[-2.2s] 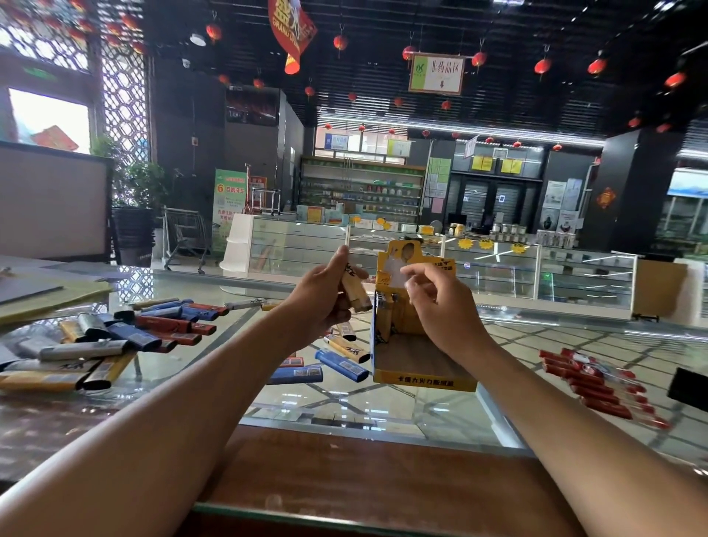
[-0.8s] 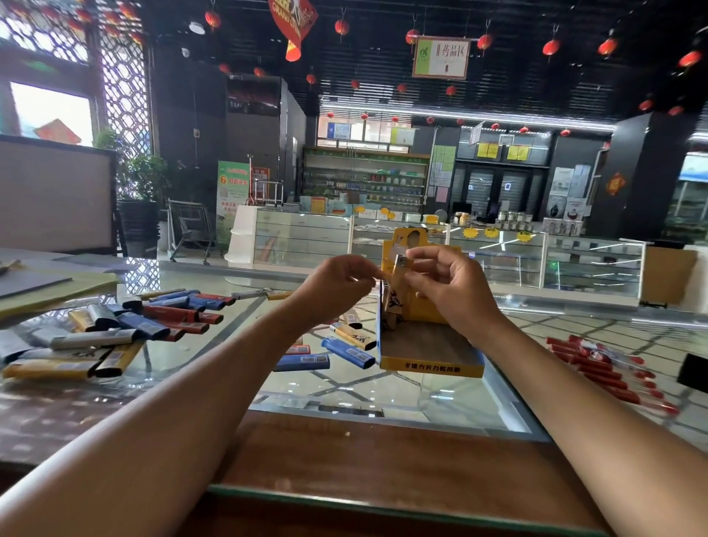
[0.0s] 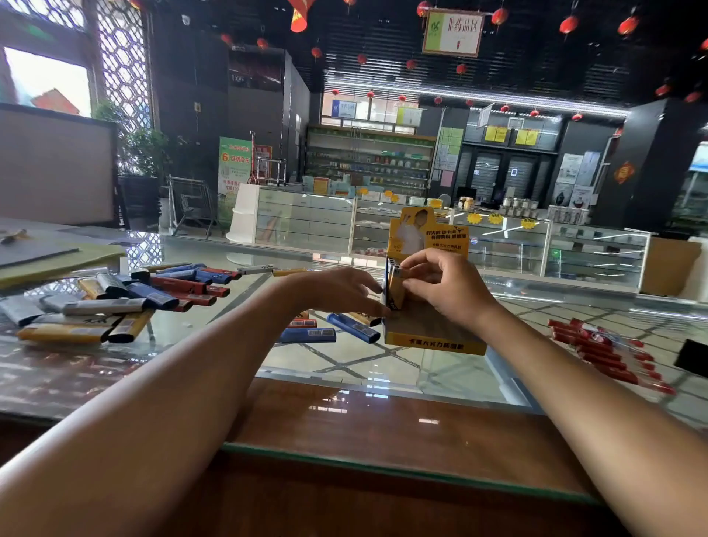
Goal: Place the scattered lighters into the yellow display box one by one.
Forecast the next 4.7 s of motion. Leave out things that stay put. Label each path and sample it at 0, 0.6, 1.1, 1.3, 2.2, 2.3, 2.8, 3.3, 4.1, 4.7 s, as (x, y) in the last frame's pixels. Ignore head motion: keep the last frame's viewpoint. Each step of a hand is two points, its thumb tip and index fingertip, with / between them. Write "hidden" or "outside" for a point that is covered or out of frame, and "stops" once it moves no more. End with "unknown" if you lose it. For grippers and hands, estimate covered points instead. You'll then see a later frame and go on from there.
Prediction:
yellow lighter: (364, 317) (364, 317) (364, 317) (364, 317) (364, 317) hidden hidden hidden (391, 278) (393, 258)
yellow lighter: (357, 294) (357, 294) (355, 299) (360, 303) hidden hidden hidden hidden hidden (373, 249)
blue lighter: (354, 328) (354, 328) (354, 328) (354, 328) (354, 328) (354, 328) (366, 316) (366, 289) (379, 272) (363, 243)
left hand: (385, 308)/(383, 290) (349, 288)/(361, 289) (330, 293)/(357, 297) (334, 291)/(357, 294) (356, 332)/(377, 305) (359, 330)/(378, 303) (356, 326)/(373, 304) (360, 302)/(361, 287) (398, 293)/(383, 286) (390, 263)/(382, 257)
right hand: (404, 283)/(403, 267) (401, 281)/(403, 262) (398, 298)/(400, 299) (397, 298)/(398, 299) (405, 338)/(399, 314) (405, 338)/(398, 313) (405, 334)/(398, 311) (404, 337)/(398, 311) (398, 282)/(400, 254) (411, 265)/(415, 256)

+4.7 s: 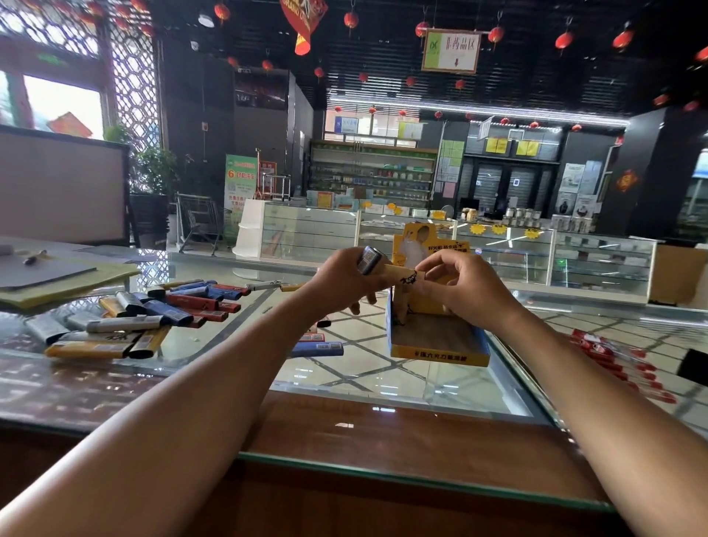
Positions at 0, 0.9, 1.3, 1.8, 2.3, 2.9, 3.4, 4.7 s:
yellow lighter: (396, 273) (399, 273) (403, 294) (401, 305) (401, 309) (402, 312) (402, 312) hidden
yellow lighter: (377, 266) (383, 265) (376, 261) (379, 266) (383, 270) (393, 272) (396, 272) (401, 288)
blue lighter: (367, 261) (372, 263) (366, 262) (369, 269) (373, 276) (382, 279) (386, 282) (369, 254)
left hand: (394, 278)/(386, 272) (399, 278)/(394, 279) (388, 268)/(388, 271) (391, 272)/(389, 278) (393, 279)/(390, 282) (403, 288)/(396, 285) (406, 295)/(393, 295) (394, 265)/(387, 262)
right hand: (414, 280)/(418, 271) (415, 266)/(416, 264) (411, 279)/(414, 278) (406, 290)/(409, 287) (409, 293)/(411, 283) (415, 265)/(408, 274) (403, 272)/(402, 264) (402, 286)/(413, 276)

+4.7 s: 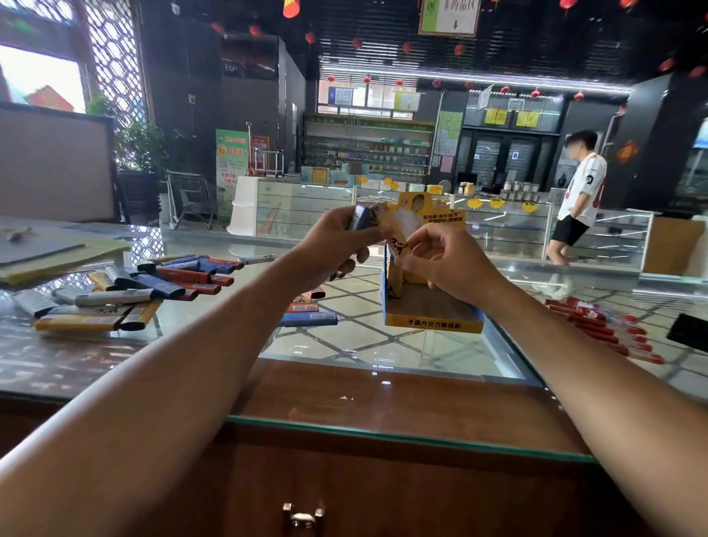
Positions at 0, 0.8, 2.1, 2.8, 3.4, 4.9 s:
yellow lighter: (395, 257) (398, 268) (400, 273) (398, 277) stops
blue lighter: (361, 219) (376, 245) (363, 234) (363, 249) (385, 249) (435, 231)
left hand: (388, 233)/(381, 231) (399, 263)/(388, 263) (384, 242)/(377, 250) (371, 226)/(387, 242) (389, 249)/(395, 245) (397, 260)/(398, 242)
right hand: (396, 254)/(407, 245) (409, 247)/(405, 248) (404, 258)/(407, 255) (406, 253)/(405, 252) (407, 235)/(411, 249) (430, 234)/(442, 211)

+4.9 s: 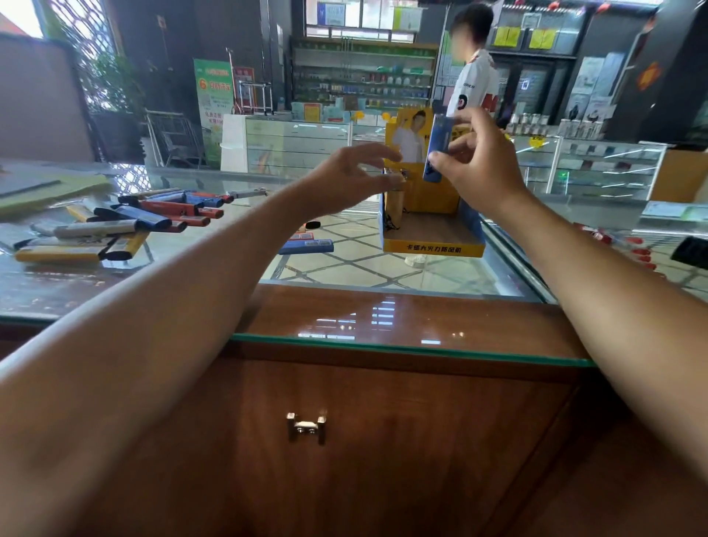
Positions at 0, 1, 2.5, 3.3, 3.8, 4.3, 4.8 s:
blue lighter: (437, 148) (421, 192) (419, 187) stops
blue lighter: (305, 247) (305, 247) (305, 247) (305, 247) (305, 247) (308, 232) (353, 165)
left hand: (396, 182)/(397, 163) (389, 202)/(397, 171) (380, 202)/(391, 171) (300, 198)/(306, 189) (303, 251)/(293, 241) (293, 250)/(297, 240) (353, 196)/(351, 184)
right hand: (432, 152)/(445, 125) (429, 180)/(429, 170) (401, 242)/(398, 221) stops

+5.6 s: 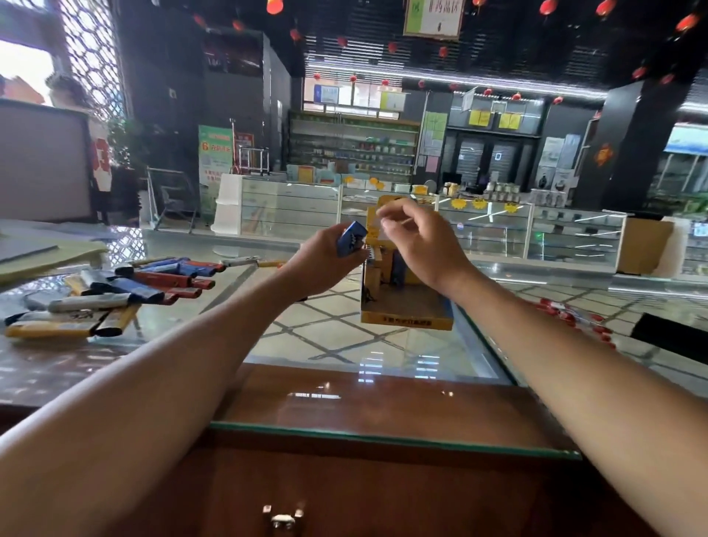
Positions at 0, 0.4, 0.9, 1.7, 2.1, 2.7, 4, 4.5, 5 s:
blue lighter: (351, 238) (357, 255) (380, 243) (380, 257) (386, 242) (403, 260) (398, 270) (396, 278) (396, 278)
yellow lighter: hidden hidden (337, 231) (344, 236) (340, 237) (347, 246) (349, 249) (356, 241) (349, 230)
red lighter: hidden hidden (326, 230) (333, 236) (329, 237) (336, 246) (339, 249) (343, 241) (337, 231)
left hand: (364, 250)/(358, 250) (382, 277)/(371, 266) (366, 241)/(362, 243) (365, 236)/(362, 245) (361, 234)/(354, 248) (367, 245)/(357, 259) (370, 250)/(360, 263) (364, 256)/(364, 257) (352, 236)/(359, 237)
right hand: (386, 221)/(377, 217) (367, 251)/(361, 238) (395, 242)/(394, 236) (381, 259)/(380, 250) (391, 248)/(391, 237) (406, 249)/(403, 231) (408, 259)/(406, 246) (394, 254)/(391, 250) (382, 299)/(380, 299)

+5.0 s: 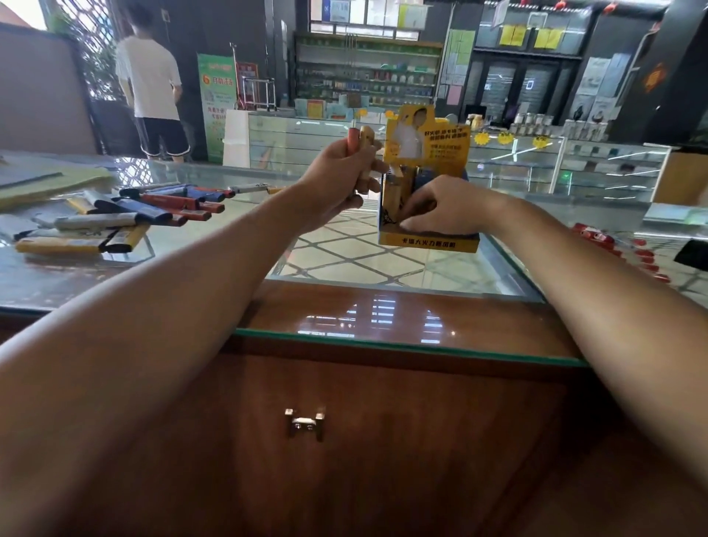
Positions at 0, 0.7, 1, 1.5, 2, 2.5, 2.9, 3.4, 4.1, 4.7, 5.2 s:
yellow lighter: (366, 141) (386, 123) (390, 124) (403, 146) (392, 158) (407, 169) (417, 178) (401, 188) (415, 185) (404, 191) (402, 193)
red lighter: (353, 140) (363, 133) (363, 133) (364, 151) (352, 143) (358, 148) (349, 146) (352, 151) (359, 158) stops
left hand: (370, 147)/(378, 149) (382, 134)/(386, 142) (388, 136)/(380, 152) (391, 166)/(385, 168) (390, 153)/(384, 160) (390, 155)/(394, 151) (380, 145)/(373, 162) (381, 152)/(376, 166) (386, 163)/(381, 170) stops
right hand: (402, 221)/(399, 222) (396, 195)/(402, 207) (407, 134)/(409, 117) (421, 141)/(417, 133) (406, 179)/(405, 156) (404, 159)/(404, 140) (422, 167)/(406, 144) (406, 175)/(399, 155) (422, 167)/(416, 153) (414, 178)/(410, 161) (413, 179)/(409, 170)

